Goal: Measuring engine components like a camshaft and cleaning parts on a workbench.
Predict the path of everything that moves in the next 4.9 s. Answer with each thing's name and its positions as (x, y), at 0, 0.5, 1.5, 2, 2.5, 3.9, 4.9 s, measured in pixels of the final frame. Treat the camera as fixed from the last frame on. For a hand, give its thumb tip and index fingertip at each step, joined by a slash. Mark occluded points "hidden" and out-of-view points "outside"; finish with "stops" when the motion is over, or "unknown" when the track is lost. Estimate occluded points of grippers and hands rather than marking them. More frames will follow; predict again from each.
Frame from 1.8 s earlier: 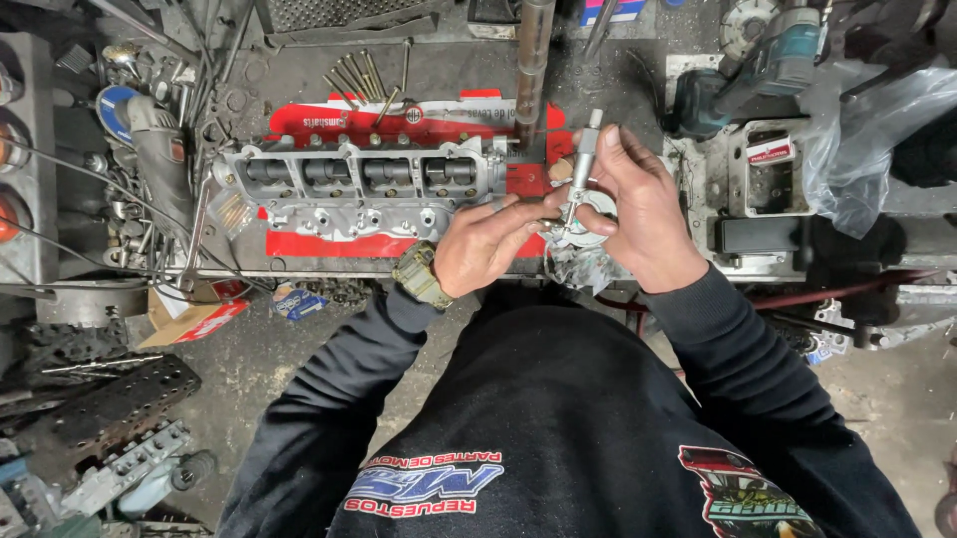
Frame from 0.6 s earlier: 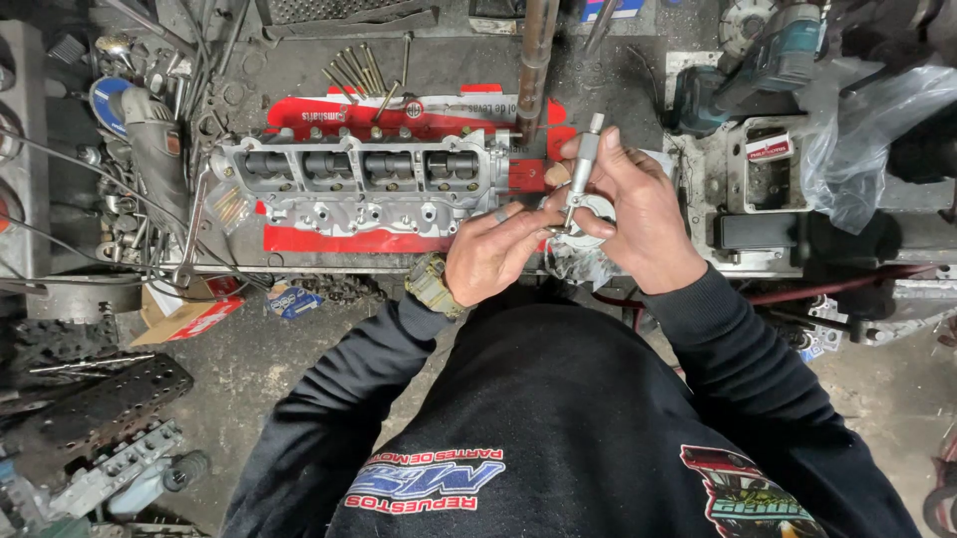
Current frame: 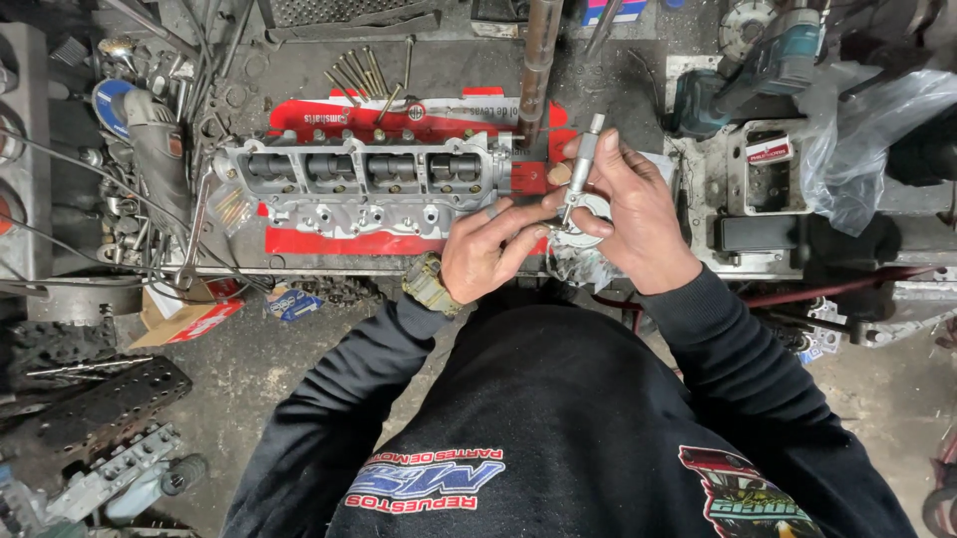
silver micrometer: (579, 185) (617, 184) (616, 192) (606, 197) (588, 161) (560, 188) (608, 190)
round metal valve shim: (553, 226) (541, 153) hidden hidden hidden hidden hidden
round metal valve shim: hidden hidden hidden outside (545, 196) (537, 226) hidden
left hand: (542, 230)/(554, 213) (530, 160)/(536, 148) outside outside (535, 201)/(547, 188) (528, 230)/(538, 214) outside
right hand: (614, 130)/(574, 151) (663, 129)/(621, 141) (656, 144)/(618, 151) (641, 152)/(611, 163) (629, 106)/(591, 122) (589, 138)/(567, 155) (645, 149)/(609, 155)

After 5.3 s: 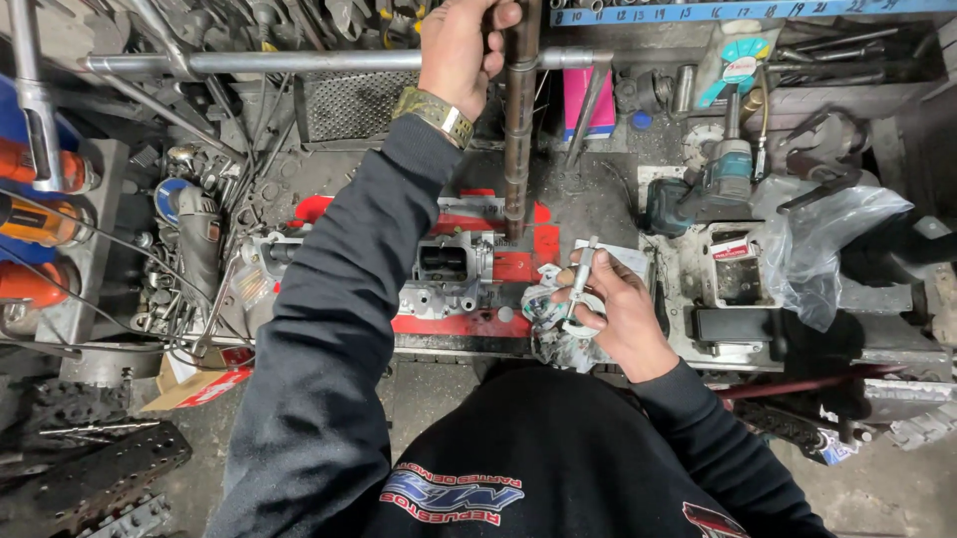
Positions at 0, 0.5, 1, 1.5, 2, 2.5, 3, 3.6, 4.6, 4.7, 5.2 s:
silver micrometer: (580, 285) (573, 286) (551, 296) (562, 284) (539, 275) (535, 281) (527, 284) (528, 276) (535, 275) stops
round metal valve shim: hidden (485, 79) (493, 185) (522, 243) (518, 305) (520, 320) (517, 322) (518, 314) stops
left hand: outside/(500, 2) (478, 103)/(490, 52) (487, 188)/(500, 184) (520, 246)/(530, 236) (521, 313)/(522, 299) (517, 324)/(522, 313) (510, 328)/(514, 316) (508, 317)/(511, 310) (516, 317)/(521, 310) stops
right hand: (602, 253)/(579, 256) (594, 253)/(571, 256) (575, 252)/(552, 263) (589, 242)/(563, 250) (565, 228)/(537, 239) (556, 239)/(524, 245) (543, 243)/(519, 254) (548, 231)/(523, 245) (555, 234)/(534, 246) stops

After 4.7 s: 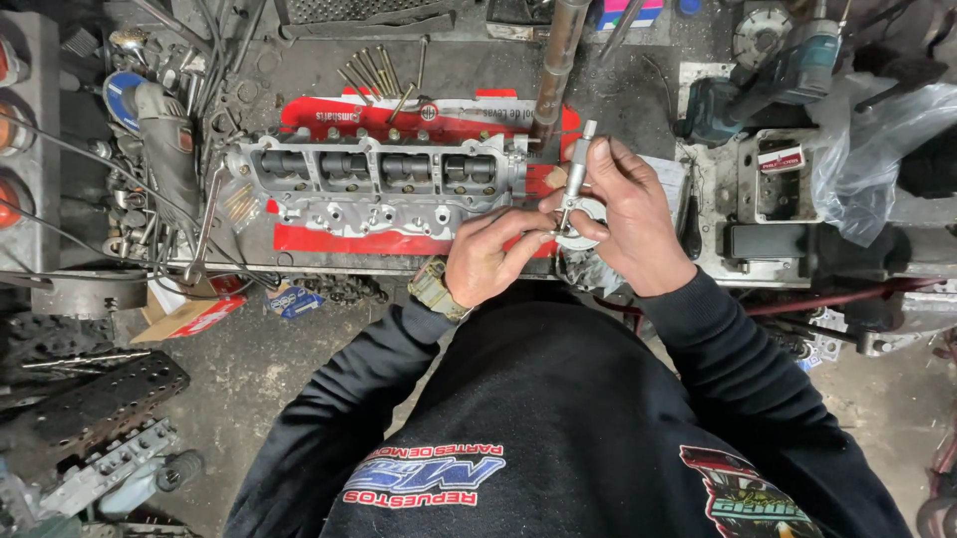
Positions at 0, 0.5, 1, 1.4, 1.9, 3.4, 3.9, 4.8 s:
silver micrometer: (573, 187) (576, 186) (662, 185) (669, 199) (651, 201) (683, 257) (727, 227) (646, 242)
crumpled white and green rag: (588, 266) (588, 266) (588, 266) (588, 266) (588, 266) (680, 265) (698, 245) (718, 242)
round metal valve shim: (555, 233) (557, 231) (578, 9) hidden hidden hidden hidden hidden
left hand: (548, 234)/(555, 227) (551, 236)/(559, 230) (571, 16)/(578, 3) outside unknown
right hand: (601, 135)/(572, 151) (605, 137)/(574, 152) (713, 146)/(669, 147) (714, 169)/(675, 170) (701, 172)/(665, 176) (659, 264)/(680, 245) (712, 240)/(731, 224) (634, 249)/(648, 241)

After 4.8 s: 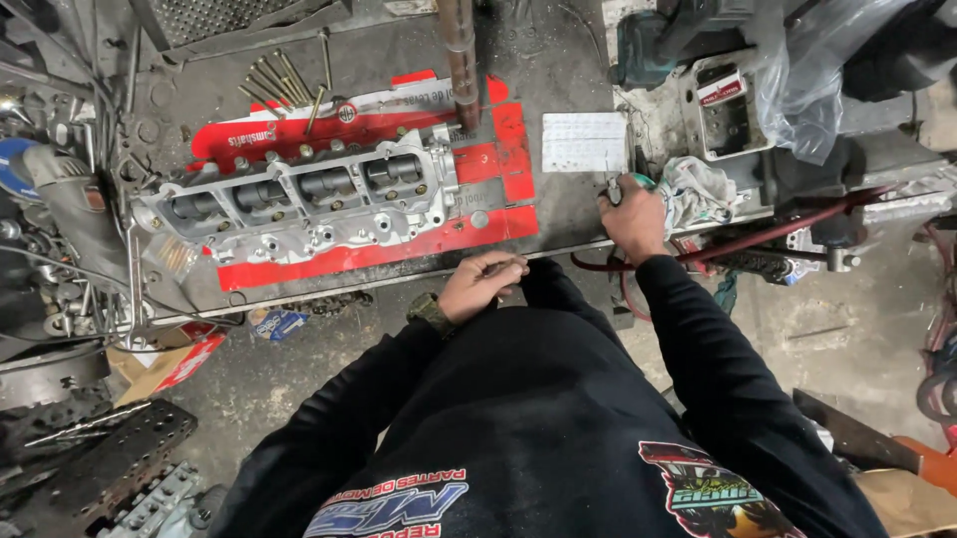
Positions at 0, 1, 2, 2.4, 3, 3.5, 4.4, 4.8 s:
silver micrometer: (615, 191) (541, 222) (489, 140) (469, 137) (505, 114) (501, 103) (477, 111) (503, 105)
left hand: (521, 268)/(524, 260) (501, 200)/(509, 217) (440, 89)/(433, 77) (452, 86)/(448, 72) (454, 86)/(444, 81) (460, 97)/(459, 95) (458, 95)/(457, 86) (459, 86)/(450, 80)
right hand: (604, 202)/(617, 189) (522, 241)/(515, 231) (491, 146)/(503, 129) (472, 141)/(484, 120) (508, 126)/(498, 102) (504, 112)/(503, 98) (484, 123)/(494, 107) (501, 117)/(507, 115)

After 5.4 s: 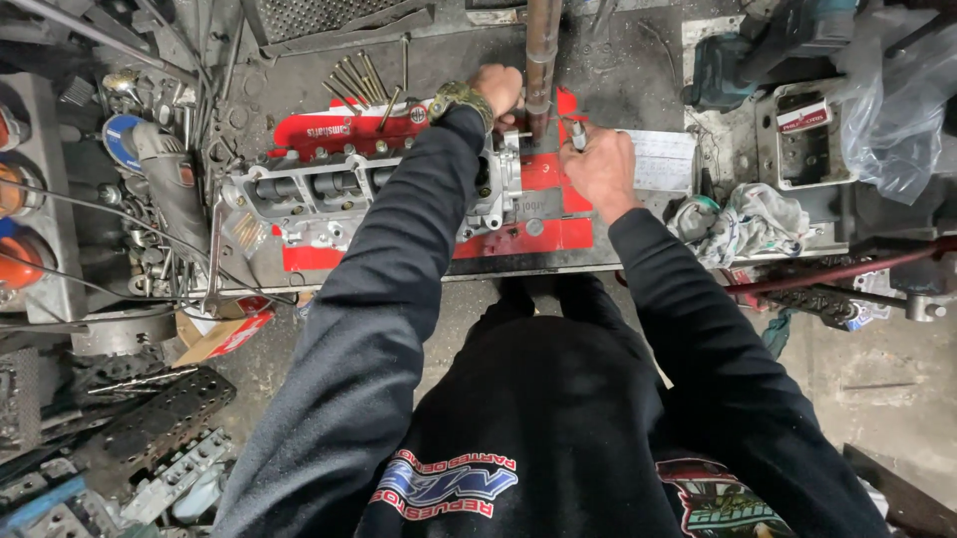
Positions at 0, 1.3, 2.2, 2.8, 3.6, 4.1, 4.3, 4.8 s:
silver micrometer: (577, 138) (550, 146) (568, 134) (582, 150) (551, 137) (563, 149) (564, 165) (558, 133)
left hand: (510, 87)/(517, 106) (530, 131)/(510, 128) (529, 121)/(510, 127) (513, 83)/(519, 106) (527, 116)/(515, 126) (534, 122)/(516, 126) (524, 114)/(511, 120) (509, 68)/(513, 96)
right hand: (575, 148)/(574, 140) (558, 159)/(566, 129) (556, 140)/(555, 142) (572, 155)/(572, 139) (543, 141)/(554, 129) (559, 153)/(566, 144) (560, 167)/(561, 151) (553, 138)/(564, 128)

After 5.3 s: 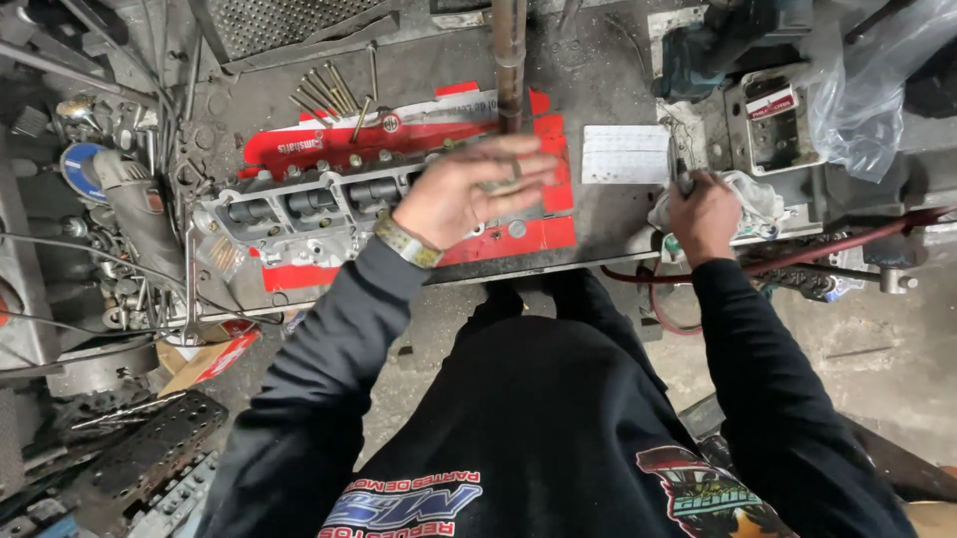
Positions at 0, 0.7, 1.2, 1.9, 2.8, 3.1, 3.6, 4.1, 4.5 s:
silver micrometer: (685, 182) (658, 196) (644, 185) (620, 202) (571, 240) (575, 231) (591, 231) stops
round metal valve shim: (510, 170) (596, 207) (609, 214) (605, 238) (552, 268) (558, 267) (575, 271) stops
left hand: (510, 161)/(535, 139) (586, 212)/(590, 199) (601, 220)/(600, 200) (602, 239)/(611, 227) (542, 272)/(551, 261) (547, 274)/(554, 263) (567, 276)/(573, 264) stops
right hand: (671, 188)/(687, 183) (679, 154)/(653, 155) (669, 135)/(634, 140) (639, 151)/(608, 157) (577, 194)/(570, 195) (591, 190)/(565, 189) (609, 185)/(586, 191) (615, 185)/(578, 192) (609, 188)/(583, 201)

